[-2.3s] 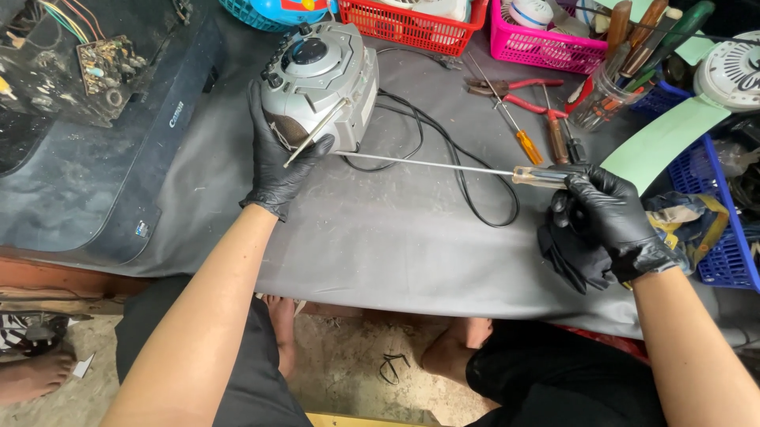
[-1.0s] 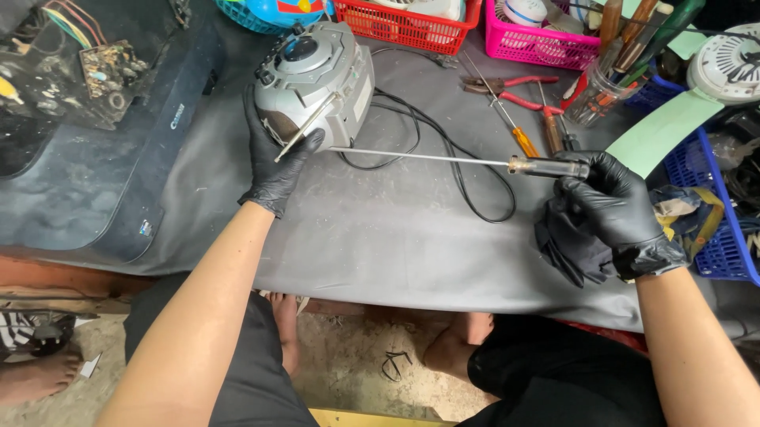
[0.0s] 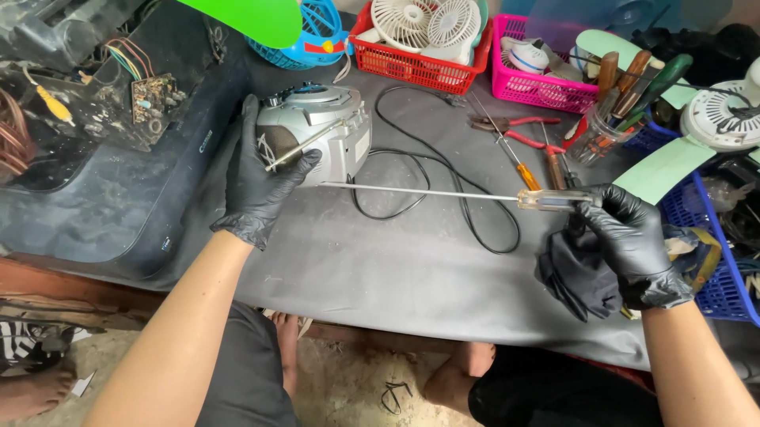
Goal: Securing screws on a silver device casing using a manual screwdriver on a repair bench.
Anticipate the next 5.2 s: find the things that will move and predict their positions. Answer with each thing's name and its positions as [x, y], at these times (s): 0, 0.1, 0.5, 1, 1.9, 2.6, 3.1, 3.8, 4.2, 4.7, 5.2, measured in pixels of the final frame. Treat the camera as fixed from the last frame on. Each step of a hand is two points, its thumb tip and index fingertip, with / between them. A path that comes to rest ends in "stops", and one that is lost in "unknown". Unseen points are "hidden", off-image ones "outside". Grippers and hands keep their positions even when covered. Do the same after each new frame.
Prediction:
silver portable CD radio: [313, 133] [311, 137] [313, 139] [319, 137] [322, 144] [324, 147] [329, 146] [327, 134] stops
long clear-handled screwdriver: [465, 195] [463, 198] [471, 189] [479, 184] [493, 175] [492, 178] [497, 181] [493, 162] [503, 156] [491, 162] [491, 164]
left hand: [314, 154]/[250, 100] [305, 154]/[248, 101] [311, 155]/[254, 103] [315, 148]/[257, 79] [320, 174]/[268, 100] [344, 186]/[292, 107] [346, 184]/[300, 107] [344, 165]/[304, 83] [347, 167]/[301, 86] [343, 167]/[299, 86] [342, 168]/[298, 95]
right hand: [580, 205]/[579, 199] [581, 200]/[580, 217] [580, 196]/[578, 174] [612, 177]/[596, 192] [630, 184]/[621, 173] [625, 189]/[610, 171] [629, 174]/[622, 191] [622, 158]/[610, 168] [643, 158]/[641, 152] [641, 151]/[620, 175] [624, 161]/[618, 168]

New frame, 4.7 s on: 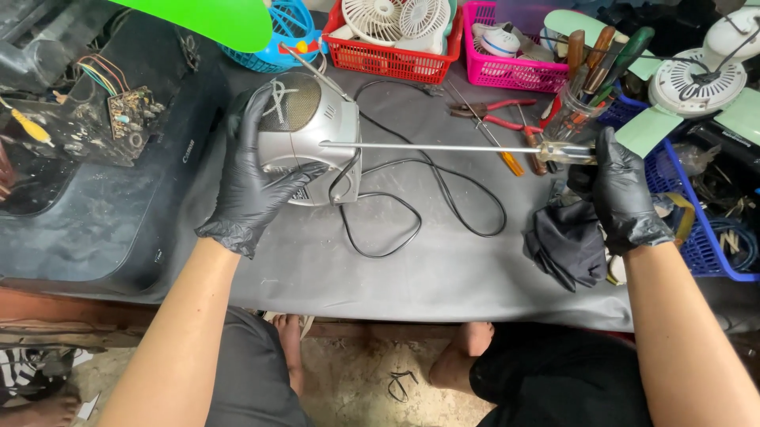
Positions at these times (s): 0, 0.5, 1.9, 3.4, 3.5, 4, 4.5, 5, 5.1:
left hand: [324, 165]/[273, 89] [323, 166]/[273, 98] [323, 172]/[266, 102] [318, 170]/[261, 99] [320, 170]/[264, 100] [321, 173]/[271, 103] stops
right hand: [609, 125]/[592, 150] [594, 136]/[589, 143] [598, 139]/[596, 152] [595, 155]/[591, 136] [597, 147]/[589, 147] [594, 144]/[596, 124] [597, 153]/[590, 144] [594, 139]/[588, 140] [594, 147]/[587, 130]

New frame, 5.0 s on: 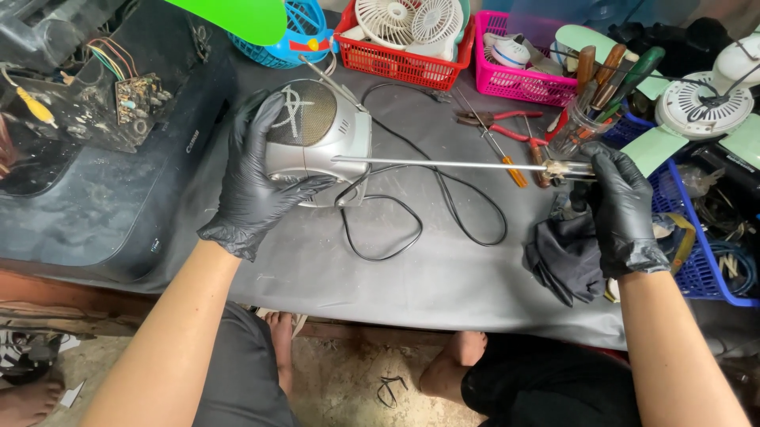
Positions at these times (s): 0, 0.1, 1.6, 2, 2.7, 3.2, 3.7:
right hand: [601, 155]/[595, 156] [601, 163]/[595, 146] [607, 155]/[594, 167] [583, 175]/[585, 161] [592, 178]/[592, 156] [606, 156]/[587, 169] [587, 179]/[589, 159]

